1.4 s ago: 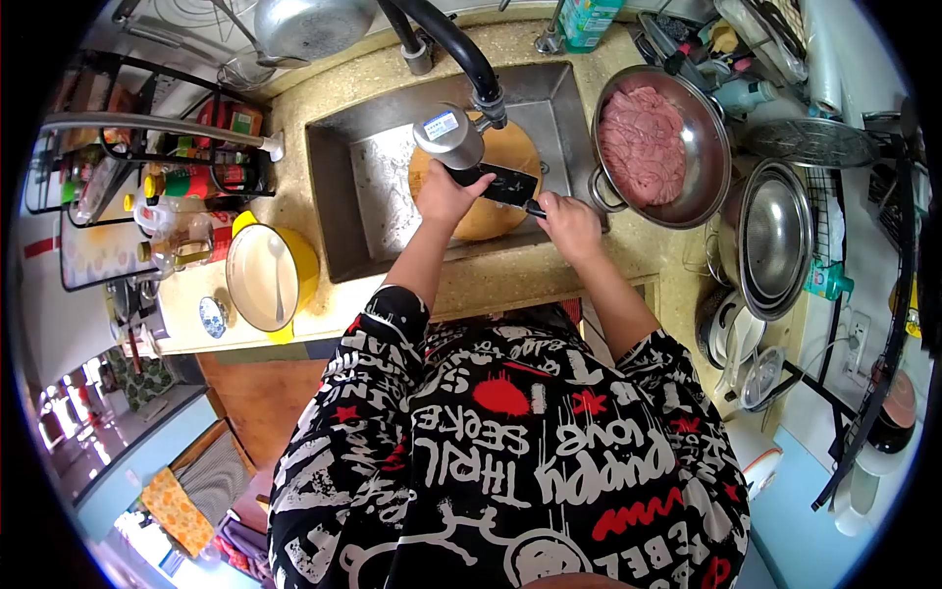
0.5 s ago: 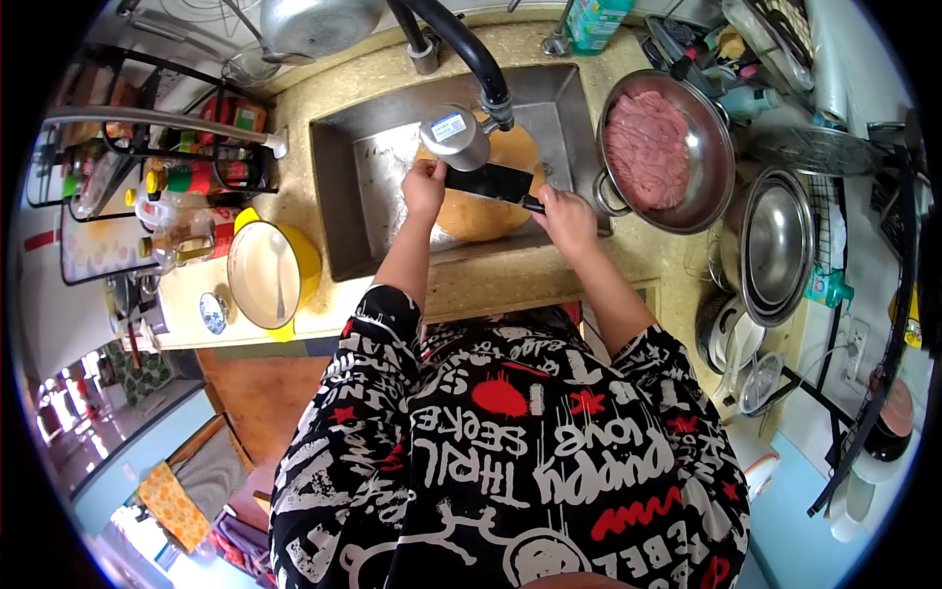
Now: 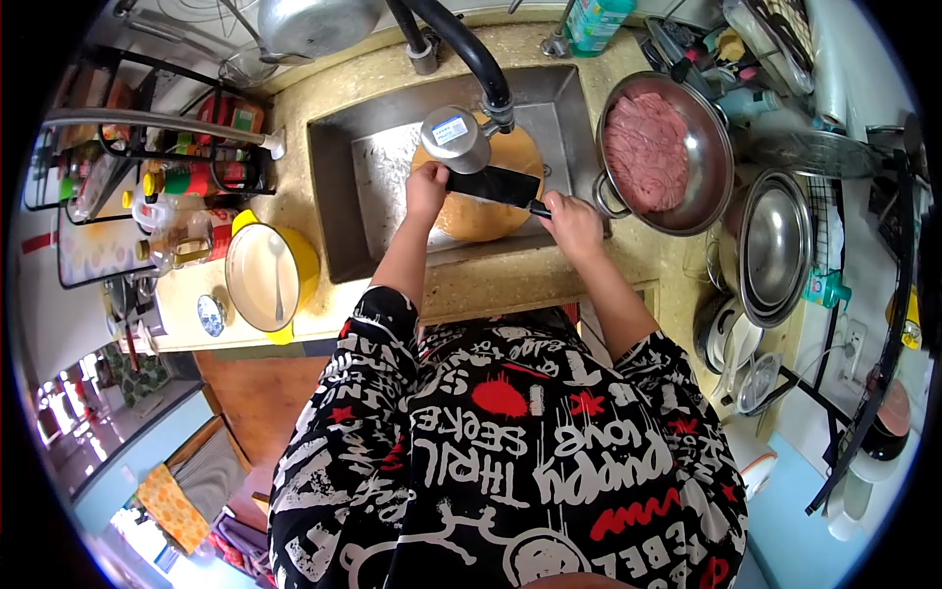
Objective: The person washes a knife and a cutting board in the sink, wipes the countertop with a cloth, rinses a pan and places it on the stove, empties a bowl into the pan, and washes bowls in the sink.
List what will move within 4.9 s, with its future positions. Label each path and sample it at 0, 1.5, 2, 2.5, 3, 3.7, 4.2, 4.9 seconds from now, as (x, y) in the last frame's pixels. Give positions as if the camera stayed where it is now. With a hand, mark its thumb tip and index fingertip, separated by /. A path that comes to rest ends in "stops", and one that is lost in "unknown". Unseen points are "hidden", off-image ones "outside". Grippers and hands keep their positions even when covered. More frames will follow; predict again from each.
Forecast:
black cleaver: (500, 187) (502, 186) (497, 184) (453, 187) (452, 191) (410, 224) (415, 225) (448, 210)
left hand: (443, 167)/(445, 171) (454, 169)/(445, 173) (449, 169)/(446, 172) (406, 190)/(395, 195) (407, 206)/(400, 214) (359, 248)/(352, 257) (359, 254)/(354, 261) (416, 244)/(407, 257)
right hand: (545, 217)/(552, 205) (546, 215)/(552, 203) (536, 210)/(547, 196) (478, 185)/(502, 186) (478, 168)/(494, 176) (486, 146)/(488, 149) (485, 152)/(484, 158) (485, 154)/(486, 159)

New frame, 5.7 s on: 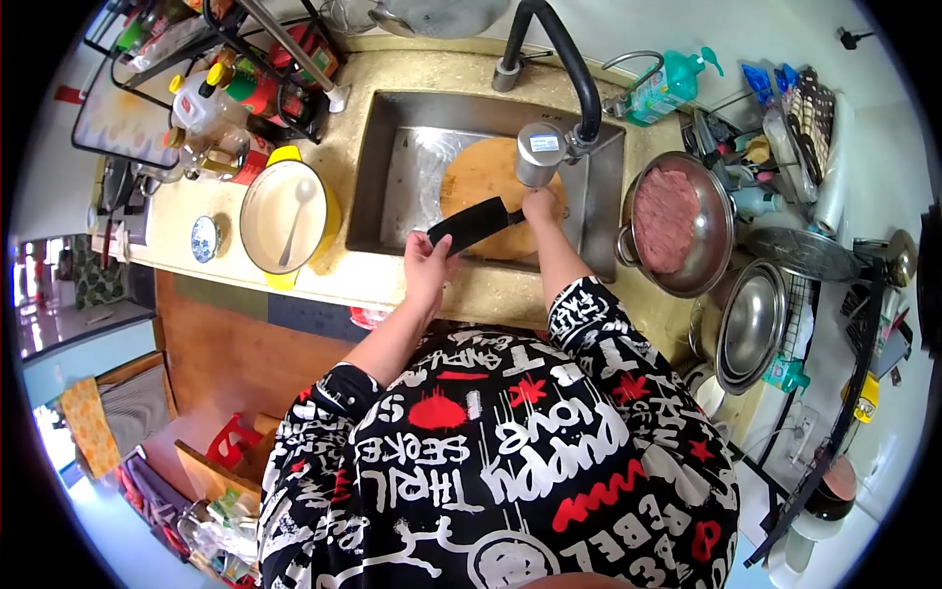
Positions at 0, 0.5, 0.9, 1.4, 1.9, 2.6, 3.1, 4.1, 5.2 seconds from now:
black cleaver: (480, 222) (506, 192) (537, 202) (528, 199) (515, 216) (508, 211) (519, 211) (533, 218) (684, 469)
left hand: (448, 238)/(433, 243) (448, 168)/(457, 176) (497, 209)/(492, 208) (496, 223)/(498, 224) (513, 237)/(509, 252) (489, 251)/(490, 252) (498, 248)/(497, 253) (539, 257)/(534, 265) (556, 272)/(554, 238)
right hand: (532, 184)/(533, 188) (541, 224)/(555, 219) (551, 226)/(556, 232) (544, 212)/(527, 223) (539, 220)/(540, 206) (543, 201)/(525, 175) (547, 210)/(524, 187) (525, 233)/(506, 258) (684, 488)/(688, 478)

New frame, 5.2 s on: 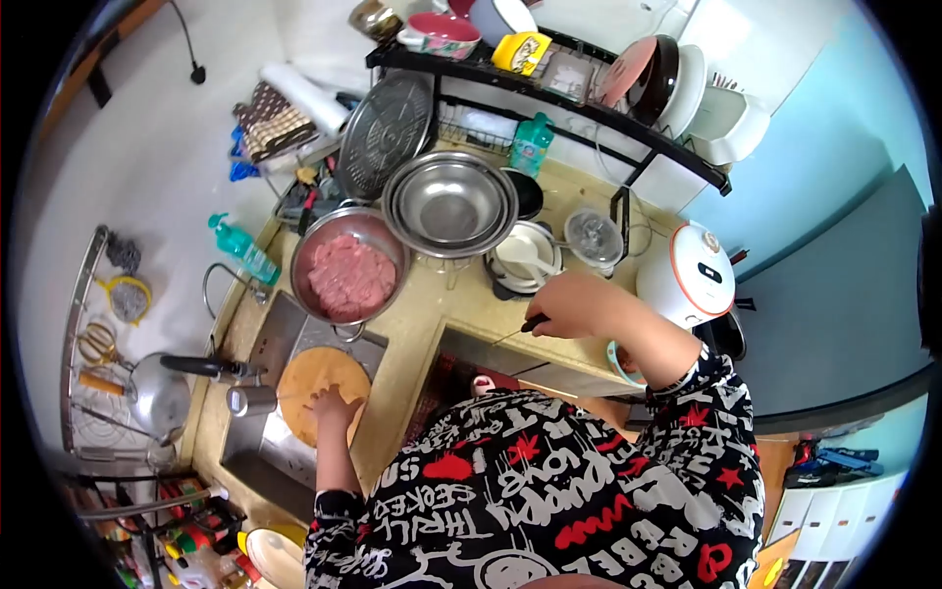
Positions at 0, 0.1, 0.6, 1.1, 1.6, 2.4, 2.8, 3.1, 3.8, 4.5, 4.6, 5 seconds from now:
black cleaver: (517, 331) (536, 300) outside outside (540, 8) hidden hidden hidden hidden hidden hidden hidden
round wooden cutting board: (324, 395) (324, 395) (324, 395) (324, 395) (324, 395) (324, 395) (321, 402) (327, 401) (311, 416) (291, 410) (300, 409) (301, 405)
left hand: (356, 395)/(333, 388) (371, 390)/(353, 383) (458, 300)/(461, 280) (517, 111)/(525, 53) (501, 113)/(515, 59) (317, 434)/(304, 429) (320, 441)/(326, 445) (330, 432)/(337, 433) (318, 446)/(321, 466) (293, 442)/(309, 432) (298, 428)/(308, 421) (308, 421)/(309, 418)
right hand: (540, 332)/(538, 320) (578, 297)/(574, 284) outside outside outside (327, 386)/(329, 386) (348, 365)/(354, 355) (342, 353)/(346, 354) (319, 368)/(321, 375) (312, 407)/(314, 407) (314, 403)/(318, 407) (233, 270)/(239, 281)

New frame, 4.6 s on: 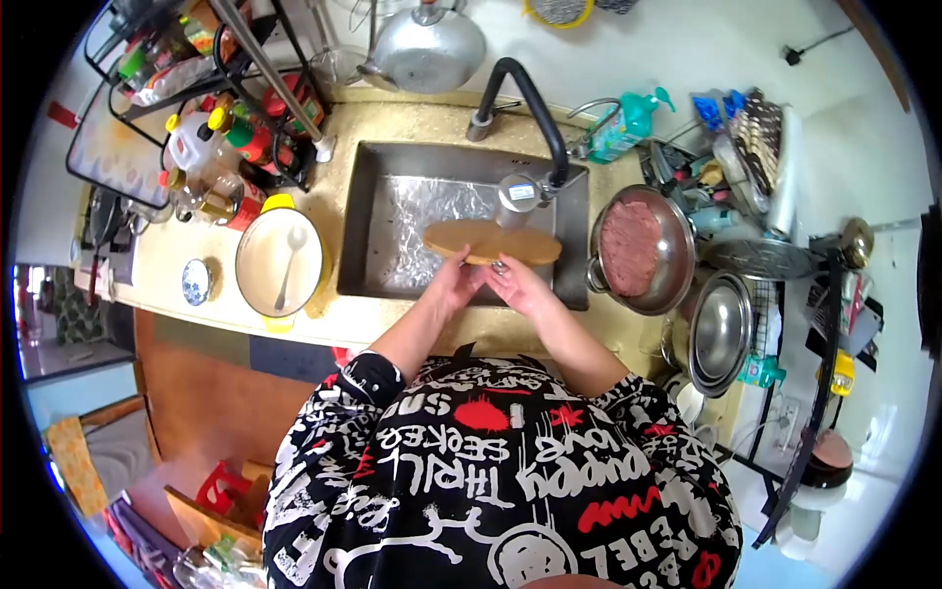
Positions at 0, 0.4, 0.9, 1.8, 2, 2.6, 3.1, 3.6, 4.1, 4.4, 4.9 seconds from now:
round wooden cutting board: (492, 241) (487, 235) (476, 239) (459, 313) (433, 311) (413, 299) (416, 294) (418, 291) stops
left hand: (466, 244)/(475, 249) (470, 246)/(472, 245) (466, 259)/(459, 249) (420, 349)/(414, 334) (392, 353)/(391, 345) (383, 340)/(387, 351) (387, 336)/(391, 338) (406, 345)/(400, 338) stops
right hand: (502, 254)/(494, 256) (631, 136)/(619, 143) (651, 81)/(650, 88) (556, 240)/(546, 264) (466, 339)/(453, 321) (419, 306)/(416, 276) (413, 304)/(401, 295) (431, 259)/(423, 235) (413, 275)/(407, 248) (378, 290)/(362, 268) (401, 295)/(386, 275)

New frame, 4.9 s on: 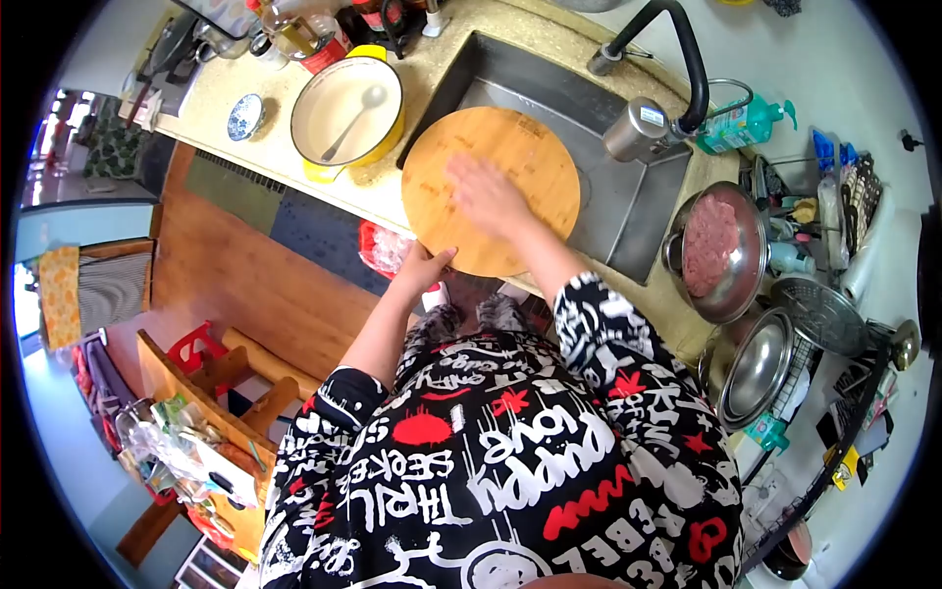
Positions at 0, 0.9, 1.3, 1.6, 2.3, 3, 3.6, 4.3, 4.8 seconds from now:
right hand: (468, 189)/(459, 162) (515, 201)/(510, 192) (538, 181)/(538, 176) (485, 202)/(487, 201) (474, 179)/(472, 181) (515, 136)/(514, 132) (473, 158)/(473, 134) (475, 119)/(480, 96) (466, 235)/(469, 201)

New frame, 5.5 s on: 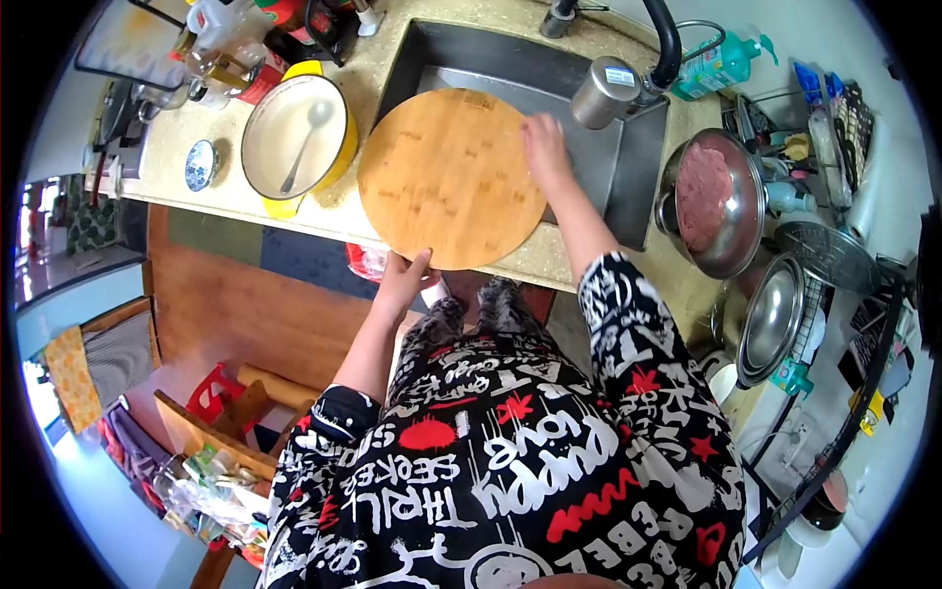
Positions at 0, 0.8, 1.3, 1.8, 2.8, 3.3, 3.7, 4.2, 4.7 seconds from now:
round wooden cutting board: (452, 178) (454, 179) (510, 177) (505, 171) (491, 187) (496, 180) (503, 182) (567, 186) (570, 186)
left hand: (428, 250)/(424, 248) (423, 249)/(418, 245) (476, 221)/(468, 210) (471, 201)/(454, 179) (434, 209)/(435, 202) (436, 210)/(436, 203) (456, 198)/(456, 194) (526, 174)/(523, 175) (516, 168)/(518, 171)
right hand: (521, 135)/(520, 123) (519, 134)/(528, 115) (567, 153)/(576, 143) (565, 152)/(573, 150) (512, 155)/(507, 136) (436, 162)/(422, 142) (533, 135)/(555, 129) (563, 132)/(572, 127) (509, 144)/(505, 128)

